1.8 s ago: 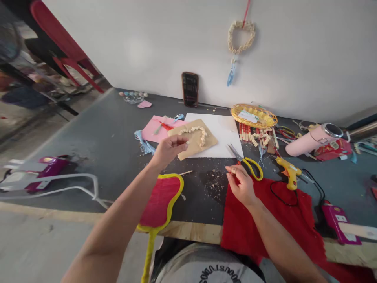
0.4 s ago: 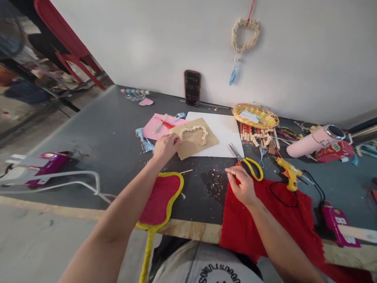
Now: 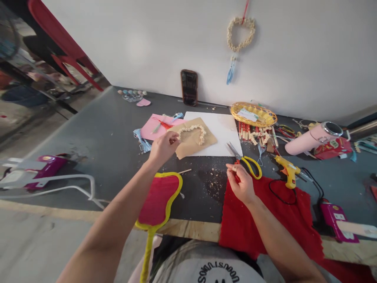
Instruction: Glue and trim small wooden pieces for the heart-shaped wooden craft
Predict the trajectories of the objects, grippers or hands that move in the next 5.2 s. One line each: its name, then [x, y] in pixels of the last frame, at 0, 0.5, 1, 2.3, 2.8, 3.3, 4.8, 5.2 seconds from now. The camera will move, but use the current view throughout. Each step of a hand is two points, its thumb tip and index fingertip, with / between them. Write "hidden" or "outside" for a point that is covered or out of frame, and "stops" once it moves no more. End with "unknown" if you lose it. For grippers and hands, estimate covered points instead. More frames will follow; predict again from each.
left hand: [178, 142]/[179, 137] [179, 159]/[178, 148] [171, 186]/[176, 180] unknown
right hand: [230, 172]/[226, 166] [241, 170]/[234, 167] [252, 170]/[250, 179] [172, 194]/[155, 194] [232, 174]/[240, 162] [236, 171]/[242, 158] [229, 177]/[235, 188] [230, 176]/[237, 188]

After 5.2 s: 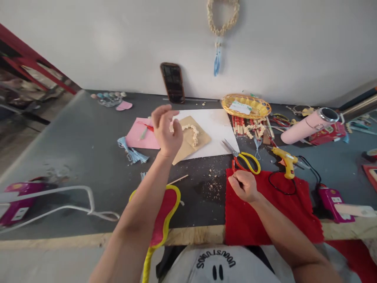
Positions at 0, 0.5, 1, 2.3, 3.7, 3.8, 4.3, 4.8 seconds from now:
thin wooden stick: [178, 180] [182, 178] [187, 163] [214, 161] [211, 169] [211, 168] [207, 166] [204, 165]
left hand: [179, 122]/[181, 114] [179, 177]/[178, 178] [180, 168]/[183, 168] [187, 129]/[181, 118] [224, 171]/[226, 172] [223, 171]/[227, 171] [223, 172]/[225, 170] [221, 168]/[221, 167]
right hand: [229, 177]/[237, 189] [228, 179]/[236, 190] [228, 180]/[235, 190] [236, 169]/[232, 170] [233, 172]/[229, 171] [236, 171]/[230, 169] [229, 175]/[226, 173] [233, 171]/[229, 173]

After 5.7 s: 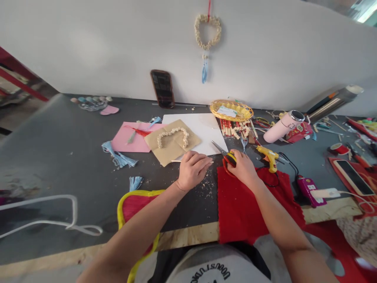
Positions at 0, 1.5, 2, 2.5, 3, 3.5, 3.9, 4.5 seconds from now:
scissors with red and yellow handles: [227, 156] [219, 169] stops
right hand: [230, 163]/[231, 152] [213, 184]/[215, 160] [216, 179]/[217, 158] [215, 181]/[216, 158] [214, 183]/[215, 159] [216, 178]/[218, 158] stops

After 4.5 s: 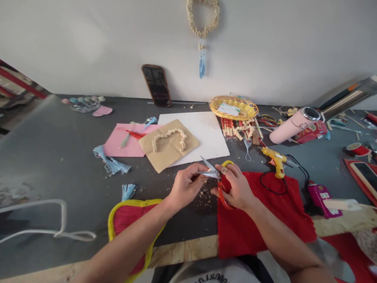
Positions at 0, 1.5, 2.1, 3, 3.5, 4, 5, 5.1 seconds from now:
left hand: [207, 174]/[208, 174] [210, 178]/[211, 181] [207, 177]/[209, 178] [213, 177]/[207, 184] [213, 175]/[211, 176] [211, 178]/[210, 180] [213, 182]/[206, 185] [213, 180]/[207, 183]

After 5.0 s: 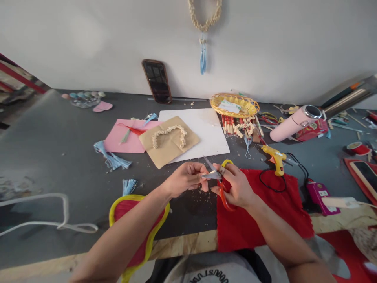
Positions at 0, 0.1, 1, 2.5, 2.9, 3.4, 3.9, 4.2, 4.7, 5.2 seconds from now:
left hand: [212, 178]/[205, 181] [213, 176]/[206, 179] [215, 174]/[210, 176] [213, 170]/[211, 174] [212, 172]/[211, 175] [214, 176]/[206, 179] [212, 170]/[211, 173] [208, 174]/[210, 176] [213, 174]/[210, 175] [210, 175]/[210, 179]

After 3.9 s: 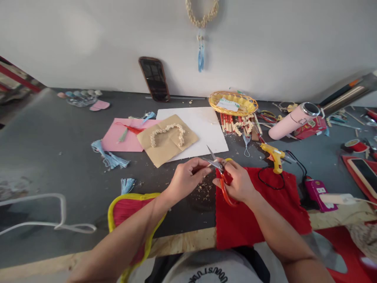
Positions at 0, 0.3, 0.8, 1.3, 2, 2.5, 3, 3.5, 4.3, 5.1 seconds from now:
scissors with red and yellow handles: [221, 170] [220, 171] [220, 171] [220, 173] [218, 174] [219, 171] [220, 174] [231, 157] stops
thin wooden stick: hidden hidden hidden hidden hidden hidden hidden [203, 160] [193, 172] [205, 176]
left hand: [210, 169]/[209, 171] [206, 172]/[208, 175] [211, 172]/[208, 174] [208, 173]/[208, 177] [213, 177]/[205, 181] [208, 170]/[208, 175] [208, 170]/[208, 176] [202, 163]/[202, 165] [209, 172]/[212, 172] [213, 176]/[216, 176]
right hand: [213, 181]/[215, 159] [212, 186]/[214, 160] [213, 185]/[214, 162] [212, 185]/[214, 162] [211, 188]/[211, 164] [212, 184]/[213, 163] [213, 189]/[212, 166] [226, 167]/[235, 146] [221, 170]/[220, 173] [217, 174]/[215, 178]

